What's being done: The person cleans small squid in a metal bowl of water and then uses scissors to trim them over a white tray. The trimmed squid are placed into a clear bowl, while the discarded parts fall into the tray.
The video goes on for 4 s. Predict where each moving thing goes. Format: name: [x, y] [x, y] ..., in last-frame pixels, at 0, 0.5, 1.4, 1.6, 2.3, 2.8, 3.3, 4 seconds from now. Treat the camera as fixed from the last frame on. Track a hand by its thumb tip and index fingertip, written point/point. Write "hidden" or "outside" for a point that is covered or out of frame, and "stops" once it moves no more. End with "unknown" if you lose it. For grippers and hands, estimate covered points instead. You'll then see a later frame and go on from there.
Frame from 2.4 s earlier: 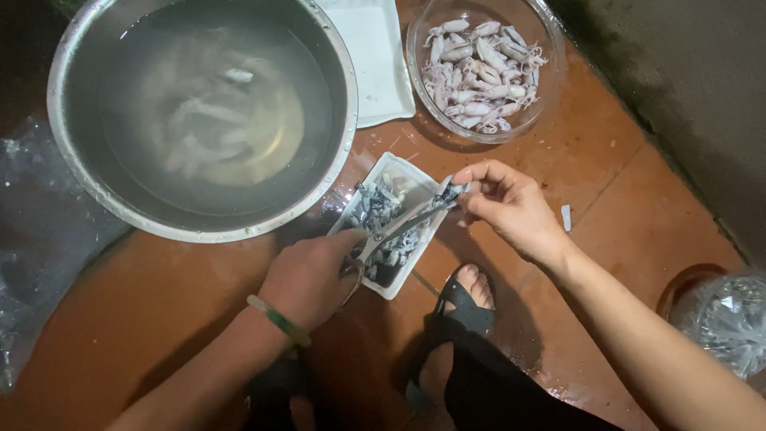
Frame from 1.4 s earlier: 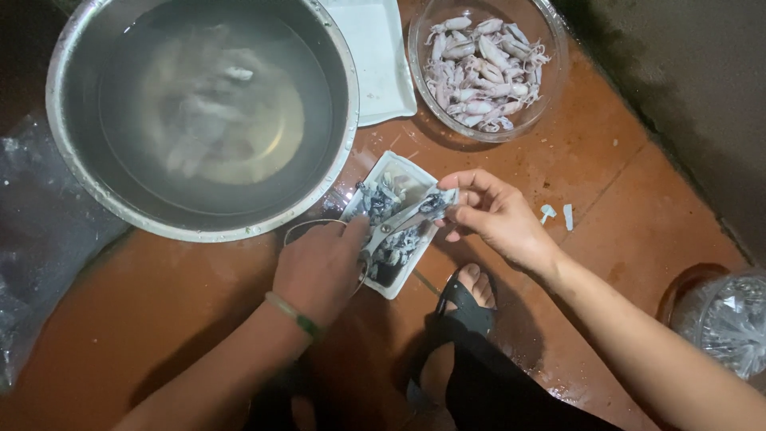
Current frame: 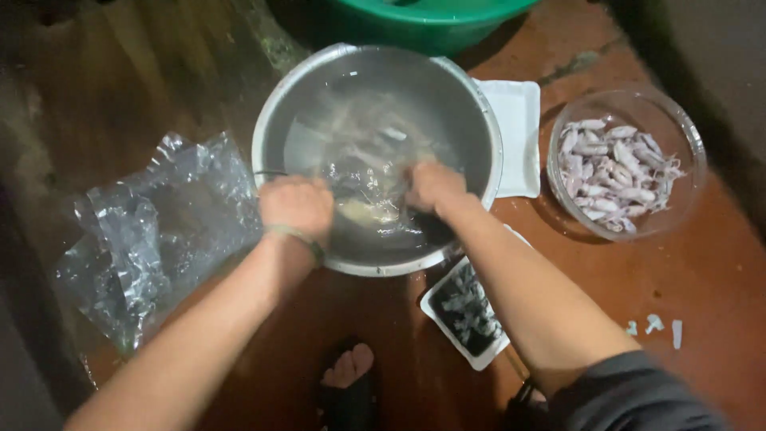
metal scissors: [275, 176] [371, 160] [360, 176] [371, 166] [366, 175] [385, 182] [379, 183] [372, 178]
small squid: hidden hidden [378, 193] [384, 196] [379, 206] [390, 211] stops
left hand: [312, 204]/[309, 201] [373, 195]/[368, 173] [376, 201]/[359, 189] [372, 200]/[366, 177] [374, 211]/[366, 189] [386, 215]/[384, 193] [380, 214]/[376, 196] [364, 207]/[367, 185]
right hand: [412, 199]/[410, 188] [403, 212]/[393, 201] [389, 206]/[384, 197] [390, 209]/[385, 204] [390, 231]/[381, 206] [385, 237]/[384, 209] [381, 227]/[381, 212] [394, 217]/[393, 215]

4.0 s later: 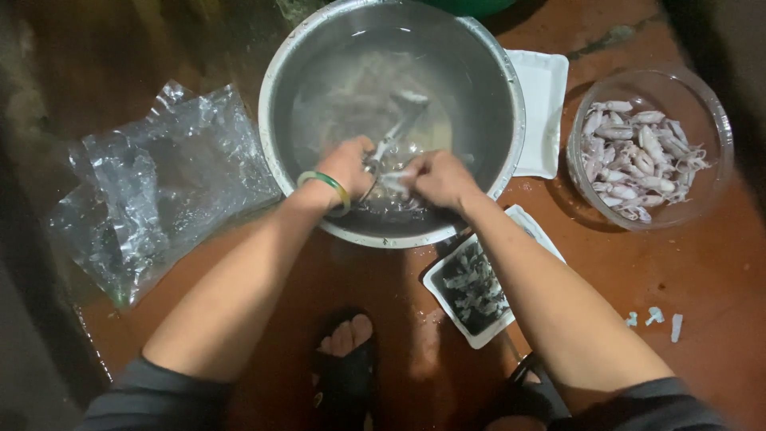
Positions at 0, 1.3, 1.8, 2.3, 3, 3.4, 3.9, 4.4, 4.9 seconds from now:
metal scissors: [383, 148] [375, 126] [358, 144] [315, 112] [498, 231] [507, 279] [514, 281] [510, 288] [521, 299]
small squid: [395, 180] [390, 179] [578, 96] hidden hidden hidden hidden hidden hidden
small squid: hidden hidden hidden hidden [601, 235] [621, 261] [613, 265] [593, 271] [597, 274]
left hand: [373, 178]/[377, 156] [363, 170]/[366, 137] [343, 172]/[345, 147] [314, 140]/[311, 114] [490, 233]/[492, 221] [466, 301]/[487, 275] [474, 300]/[498, 276] [479, 312]/[503, 279] [523, 337]/[525, 319]
right hand: [403, 190]/[402, 188] [399, 179]/[400, 171] [583, 101]/[594, 83] [366, 200]/[367, 194] [628, 229]/[603, 218] [636, 267]/[626, 242] [631, 271]/[627, 243] [605, 278]/[593, 253] [593, 286]/[596, 243]

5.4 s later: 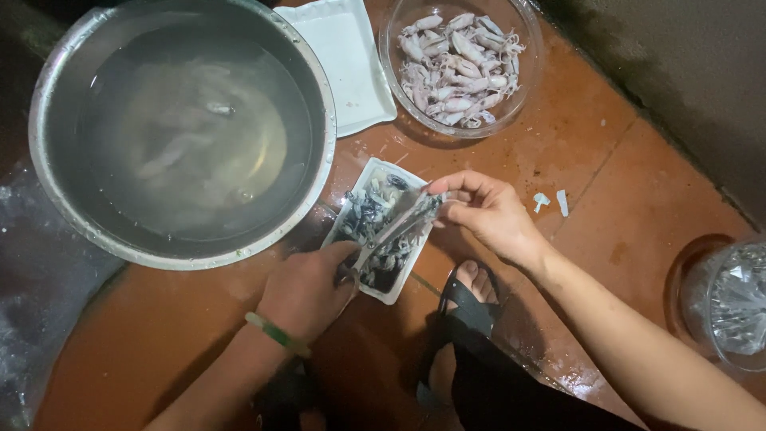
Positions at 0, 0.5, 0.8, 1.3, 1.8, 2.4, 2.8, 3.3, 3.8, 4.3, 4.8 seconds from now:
metal scissors: [367, 249] [372, 235] [370, 235] [370, 238] [374, 232] [378, 254] [370, 265] [360, 252] [212, 256] [204, 200] [196, 151]
small squid: [433, 204] [431, 198] [432, 196] [432, 199] [429, 203] [426, 204] [422, 216] [427, 227] [298, 139] hidden hidden
left hand: [348, 285]/[354, 249] [340, 258]/[342, 244] [337, 264]/[340, 256] [341, 259]/[345, 246] [346, 265]/[352, 229] [371, 289]/[382, 253] [373, 285]/[377, 263] [364, 291]/[381, 275] [214, 272]/[220, 260] [132, 202]/[138, 200] [187, 177]/[174, 152]
right hand: [441, 213]/[434, 189] [438, 210]/[434, 179] [439, 208]/[434, 179] [438, 212]/[434, 177] [432, 217]/[427, 180] [421, 220]/[425, 180] [423, 236]/[422, 198] [430, 242]/[417, 203] [308, 151]/[276, 116] [262, 145]/[264, 137] [319, 35]/[288, 2]

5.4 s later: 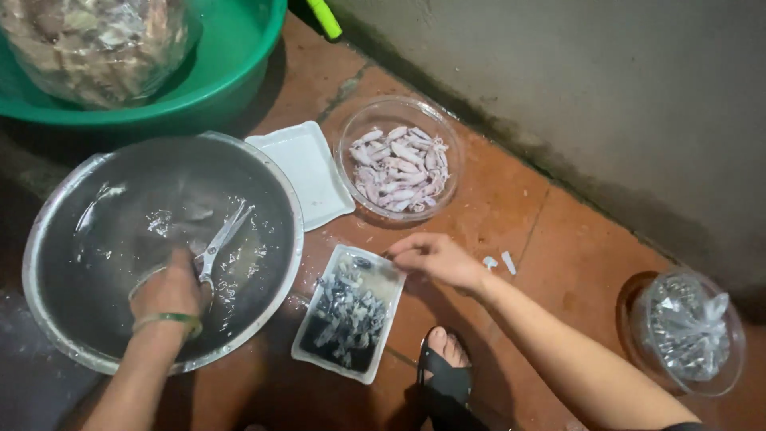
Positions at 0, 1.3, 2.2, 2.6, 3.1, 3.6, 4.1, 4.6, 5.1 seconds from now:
metal scissors: [209, 255] [307, 253] [339, 310] [344, 315] [346, 324] [342, 322] [335, 337] [336, 331] [342, 319]
small squid: hidden [353, 273] [408, 262] [404, 267] [405, 276] [395, 274] [386, 279] [391, 277] [390, 274]
left hand: [206, 283]/[188, 269] [342, 272]/[318, 265] [316, 342]/[325, 314] [324, 347]/[332, 316] [330, 354]/[345, 320] [337, 338]/[348, 311] [346, 350]/[354, 328] [343, 345]/[347, 331] [320, 348]/[320, 333]
right hand: [395, 259]/[389, 255] [373, 266]/[361, 248] [413, 267]/[400, 241] [407, 275]/[392, 252] [407, 283]/[385, 263] [403, 282]/[386, 261] [389, 292]/[373, 271] [402, 285]/[390, 261] [402, 281]/[384, 261]

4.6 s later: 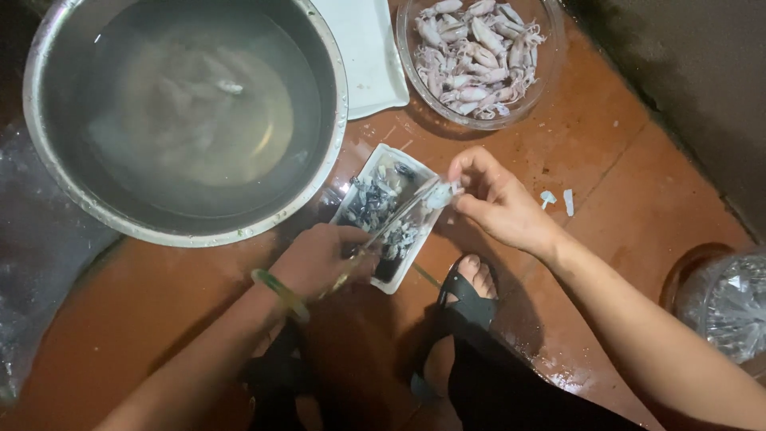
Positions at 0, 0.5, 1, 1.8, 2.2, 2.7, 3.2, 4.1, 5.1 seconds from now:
metal scissors: [370, 243] [377, 231] [376, 232] [367, 233] [334, 243] [309, 271] [276, 209] [372, 239] [366, 264]
small squid: hidden hidden hidden hidden hidden hidden [357, 107] [463, 195] [442, 212]
left hand: [376, 259]/[381, 244] [349, 257]/[350, 241] [343, 262]/[340, 252] [359, 263]/[364, 234] [310, 262]/[302, 264] [294, 307]/[278, 285] [247, 261]/[254, 209] [333, 269]/[354, 232] [383, 296]/[396, 284]
right hand: [453, 207]/[446, 176] [454, 203]/[438, 175] [449, 208]/[435, 179] [446, 216]/[436, 192] [474, 93]/[506, 37] [246, 94]/[237, 75] [369, 118]/[352, 112] [471, 199]/[454, 191] [439, 224]/[427, 198]

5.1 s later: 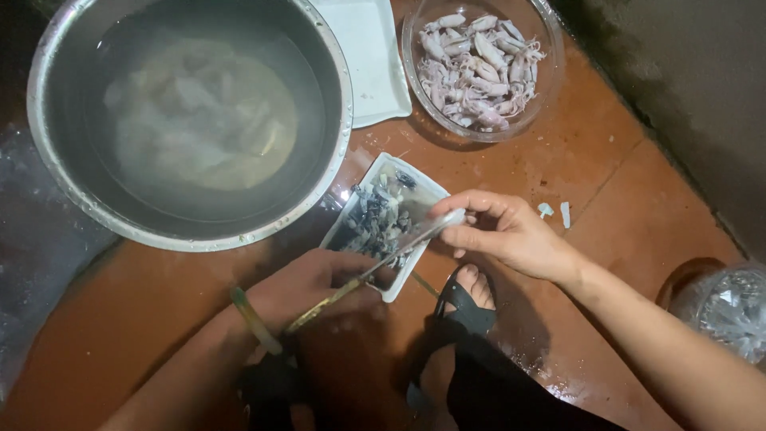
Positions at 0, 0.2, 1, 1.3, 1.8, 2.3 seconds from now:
metal scissors: [369, 272] [373, 269] [383, 264] [376, 248] [384, 242] [383, 243]
small squid: [445, 221] [452, 214] [446, 212] [453, 210] stops
left hand: [385, 305]/[398, 292] [387, 297]/[400, 287] [391, 292]/[404, 284] [353, 283]/[361, 248] [348, 272]/[357, 241] [350, 271]/[359, 244]
right hand: [443, 234]/[431, 208] [452, 224]/[440, 200] [466, 215]/[462, 203] [469, 220]/[458, 198] stops

